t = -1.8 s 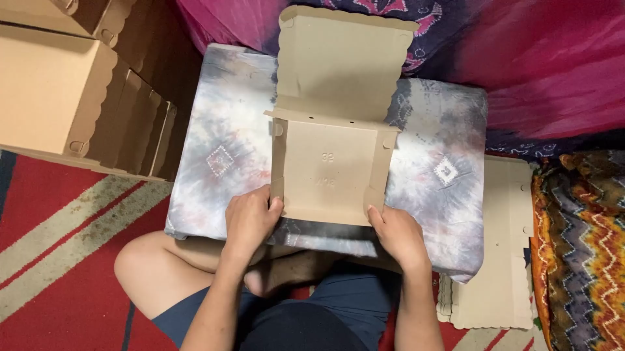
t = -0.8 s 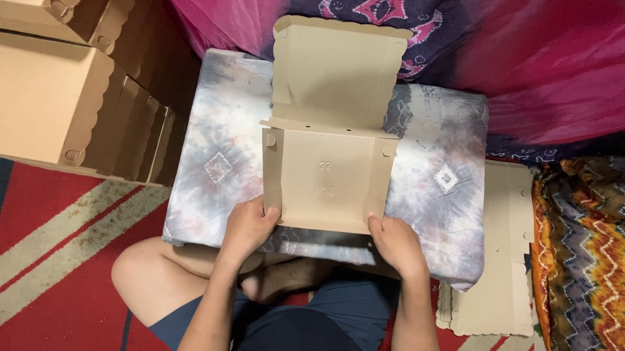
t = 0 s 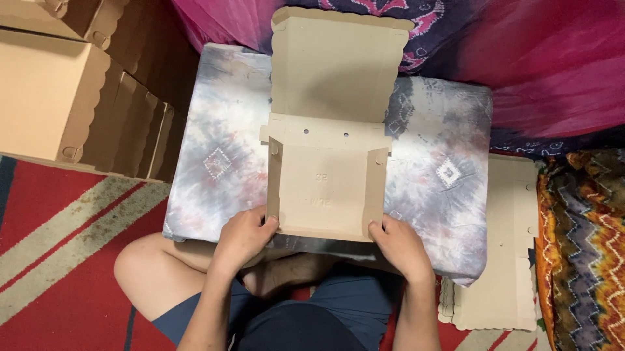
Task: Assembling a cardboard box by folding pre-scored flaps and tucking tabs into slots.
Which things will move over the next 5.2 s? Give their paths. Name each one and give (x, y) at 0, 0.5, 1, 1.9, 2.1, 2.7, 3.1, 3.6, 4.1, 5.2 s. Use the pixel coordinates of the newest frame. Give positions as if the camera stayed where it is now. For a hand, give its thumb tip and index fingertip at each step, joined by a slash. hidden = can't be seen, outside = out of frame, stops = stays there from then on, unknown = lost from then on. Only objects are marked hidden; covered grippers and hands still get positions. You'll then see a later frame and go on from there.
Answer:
brown cardboard box with open scalloped lid: (328, 134) (328, 127) (329, 121) (328, 120) (329, 118) (328, 122) stops
left hand: (271, 218)/(274, 226) (272, 196)/(269, 208) (275, 146)/(262, 130) (276, 142)/(276, 117) (277, 142)/(270, 124) (275, 206)/(270, 218) (273, 205)/(268, 221) (275, 205)/(274, 219) (277, 203)/(273, 223) (279, 201)/(267, 224)
right hand: (371, 224)/(372, 236) (371, 202)/(372, 217) (394, 155)/(393, 141) (382, 154)/(390, 125) (387, 151)/(399, 125) (364, 215)/(366, 218) (364, 215)/(363, 219) (369, 212)/(371, 230) (372, 206)/(375, 231) (373, 209)/(377, 235)

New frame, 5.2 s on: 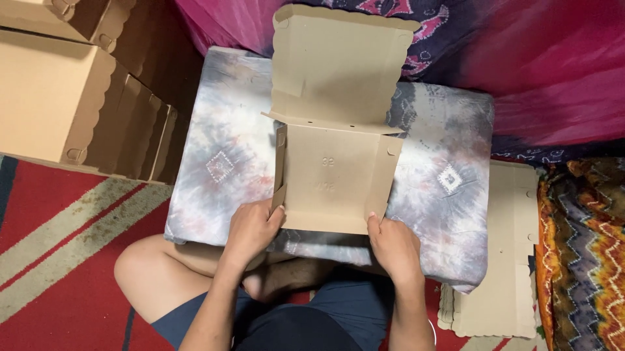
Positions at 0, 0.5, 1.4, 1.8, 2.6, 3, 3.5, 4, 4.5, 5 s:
brown cardboard box with open scalloped lid: (332, 130) (330, 130) (329, 131) (330, 131) (330, 131) (332, 136) (338, 147) (339, 147) (328, 155) (324, 157)
left hand: (280, 207)/(268, 229) (290, 179)/(266, 154) (266, 162)/(263, 123) (278, 161)/(288, 127) (278, 152)/(280, 127) (277, 160)/(274, 149) (277, 160)/(274, 161) (292, 112)/(293, 117) (282, 128)/(281, 137) (273, 129)/(276, 131)
right hand: (373, 216)/(377, 241) (377, 179)/(399, 167) (387, 180)/(401, 137) (373, 161)/(370, 130) (371, 154)/(367, 142) (373, 174)/(370, 154) (369, 189)/(362, 173) (374, 187)/(367, 170) (372, 187)/(366, 182) (339, 174)/(342, 142)

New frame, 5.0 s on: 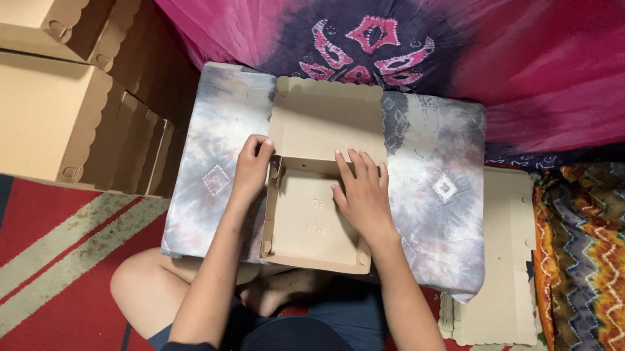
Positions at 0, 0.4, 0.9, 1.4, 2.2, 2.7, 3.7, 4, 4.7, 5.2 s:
left hand: (270, 143)/(272, 144) (273, 220)/(267, 199) (270, 215)/(271, 197) (267, 184)/(271, 175) (272, 186)/(278, 176) (275, 187)/(284, 178) (277, 211)/(272, 186) (274, 211)/(275, 185) (274, 214)/(277, 178) (274, 215)/(278, 177)
right hand: (335, 186)/(338, 154) (333, 194)/(336, 165) (326, 199)/(320, 168) (293, 186)/(299, 163) stops

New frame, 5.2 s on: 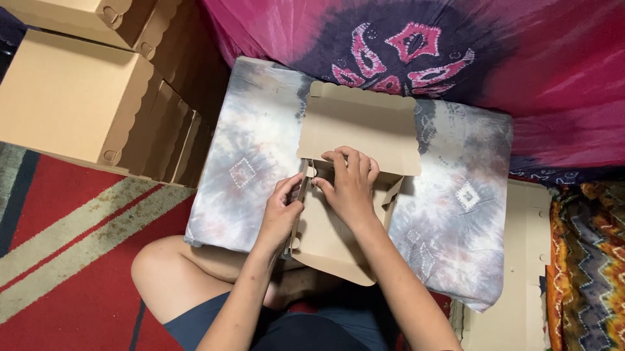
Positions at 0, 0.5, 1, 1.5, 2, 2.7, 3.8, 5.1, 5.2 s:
brown cardboard box with open scalloped lid: (353, 175) (353, 175) (354, 174) (355, 174) (356, 173) (356, 172) (357, 174) (365, 168) (363, 167)
left hand: (300, 211)/(304, 174) (301, 209)/(304, 174) (301, 208)/(304, 173) (302, 209)/(302, 177) (307, 211)/(312, 175) (304, 210)/(310, 168) (304, 224)/(298, 189) (304, 237)/(305, 242) (308, 239)/(298, 248)
right hand: (316, 183)/(326, 158) (319, 185)/(331, 167) (313, 200)/(314, 184) (318, 203)/(318, 184) (313, 204)/(312, 175) (313, 206)/(312, 165) (365, 214)/(363, 189) (314, 263)/(309, 234) (338, 252)/(332, 240)

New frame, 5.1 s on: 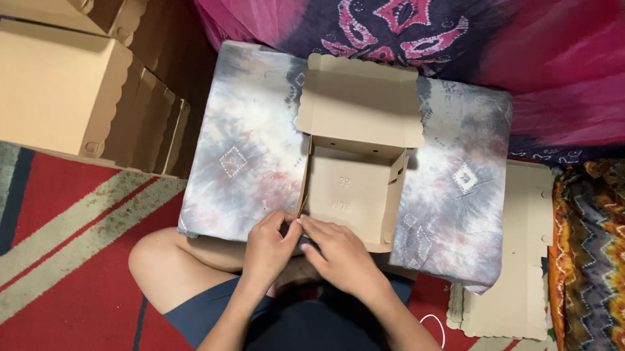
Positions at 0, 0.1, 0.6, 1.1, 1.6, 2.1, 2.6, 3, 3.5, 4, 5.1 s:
brown cardboard box with open scalloped lid: (354, 150) (353, 149) (354, 148) (353, 148) (354, 147) (352, 146) (352, 146) (351, 145) (343, 157) (342, 153) (349, 145)
left hand: (295, 223)/(296, 228) (299, 225)/(289, 234) (299, 221)/(284, 235) (298, 217)/(283, 233) (310, 173)/(290, 188) (308, 141)/(303, 162) (308, 137)/(305, 154) (308, 132)/(304, 152) (297, 155)/(292, 165) (294, 161)/(289, 174) (280, 213)/(268, 226)
right hand: (304, 248)/(300, 220) (328, 237)/(323, 225) (377, 233)/(385, 243) (385, 228)/(390, 245) (396, 200)/(398, 214) (403, 178)/(401, 170) (404, 182)/(399, 174) (405, 183)/(399, 175) (395, 186)/(391, 178) (394, 186)/(397, 171) (380, 235)/(392, 244)

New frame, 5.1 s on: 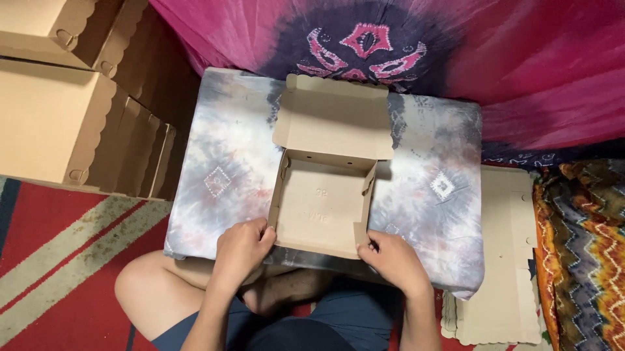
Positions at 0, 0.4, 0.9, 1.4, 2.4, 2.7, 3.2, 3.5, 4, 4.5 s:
left hand: (265, 232)/(253, 245) (279, 214)/(260, 227) (376, 171)/(366, 175) (368, 174)/(371, 173) (365, 174)/(373, 172) (369, 176)/(374, 172) stops
right hand: (364, 248)/(375, 257) (372, 217)/(368, 228) (379, 176)/(379, 174) (386, 180)/(379, 176) (388, 183)/(380, 178) (387, 183)/(380, 177) (383, 182)/(377, 176) (382, 181)/(377, 175) (378, 178)/(375, 179) (375, 176)/(372, 179)

